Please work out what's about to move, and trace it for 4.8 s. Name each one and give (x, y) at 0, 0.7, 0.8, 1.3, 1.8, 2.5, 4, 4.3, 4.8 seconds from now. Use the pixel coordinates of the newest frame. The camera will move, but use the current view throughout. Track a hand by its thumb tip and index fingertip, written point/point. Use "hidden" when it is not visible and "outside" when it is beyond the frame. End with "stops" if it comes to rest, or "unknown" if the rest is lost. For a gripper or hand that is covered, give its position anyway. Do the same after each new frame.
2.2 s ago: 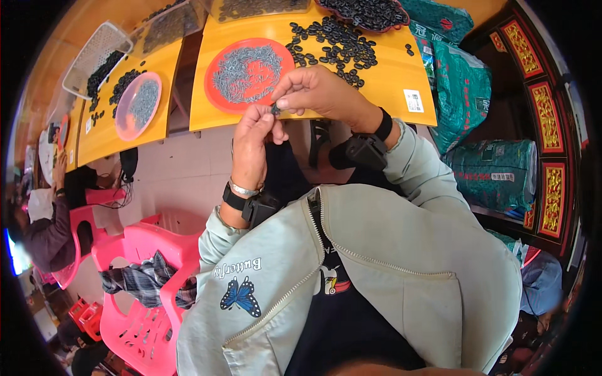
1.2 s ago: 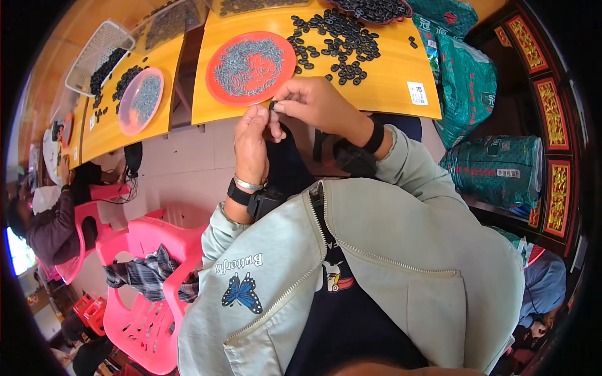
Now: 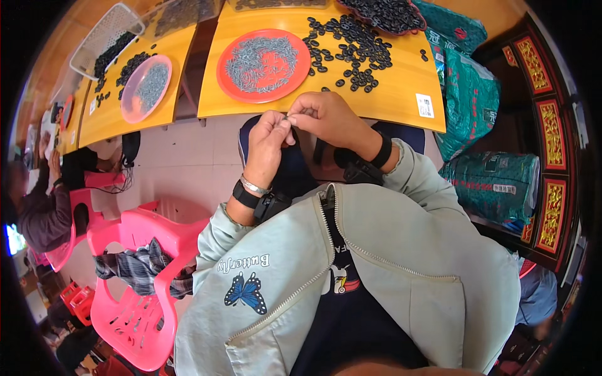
black oval plastic piece: (285, 117) (254, 126) (254, 126) (255, 127) (264, 128) hidden (259, 129) (265, 110) (308, 98)
small silver metal pin: hidden hidden hidden hidden hidden hidden hidden (285, 51) (311, 98)
left hand: (285, 122)/(288, 126) (250, 127)/(256, 128) (249, 128)/(256, 128) (251, 128)/(257, 128) (259, 128)/(263, 130) unknown
right hand: (293, 119)/(295, 119) (267, 71)/(266, 68) (266, 71)/(265, 69) (277, 66)/(278, 67) (272, 68)/(276, 67) (274, 62)/(274, 63) (267, 68)/(269, 63) (293, 52)/(287, 52) (319, 101)/(316, 100)

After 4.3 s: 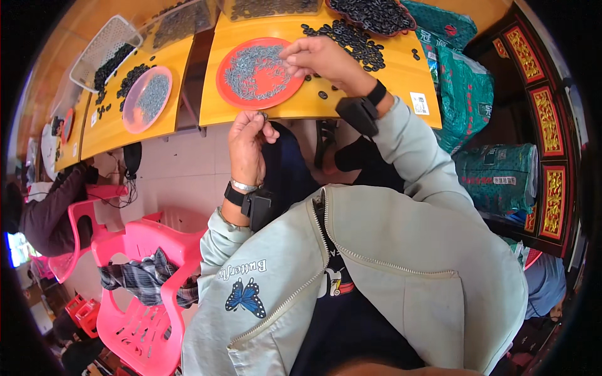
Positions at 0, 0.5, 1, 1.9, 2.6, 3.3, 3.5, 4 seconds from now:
black oval plastic piece: (264, 116) (305, 102) (313, 109) (308, 116) (309, 120) (305, 117) (297, 116) (286, 116)
small silver metal pin: (281, 58) (309, 102) (325, 100) (313, 113) (311, 116) (306, 114) (300, 112) (290, 113)
left hand: (258, 115)/(263, 118) (300, 103)/(306, 109) (311, 109)/(315, 116) (308, 119)/(303, 124) (310, 124)/(304, 127) (304, 122)/(301, 126) (296, 117)/(297, 126) (285, 118)/(288, 126)
right hand: (289, 58)/(283, 59) (316, 104)/(314, 103) (333, 100)/(326, 94) (320, 109)/(315, 112) (318, 115)/(315, 116) (311, 115)/(307, 113) (324, 89)/(319, 85) (319, 74)/(315, 69)

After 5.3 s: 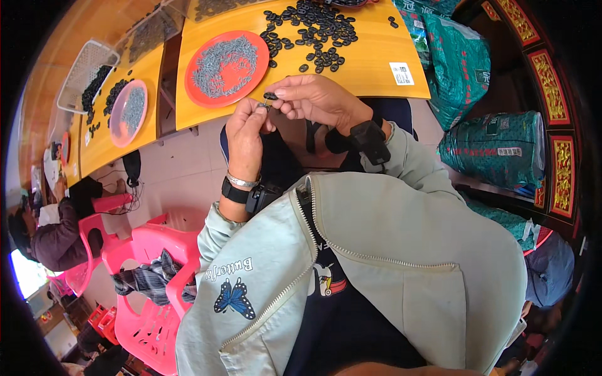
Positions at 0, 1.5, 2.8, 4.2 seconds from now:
black oval plastic piece: (262, 106) (267, 106) (271, 106) (270, 116)
black oval plastic piece: (270, 96) (270, 94) (272, 100) (272, 111)
left hand: (260, 107)/(265, 114) (265, 108)/(268, 114) (268, 108)/(270, 118) (272, 119)/(264, 113)
right hand: (280, 92)/(268, 93) (278, 90)/(276, 94) (279, 113)/(270, 99) (282, 119)/(272, 108)

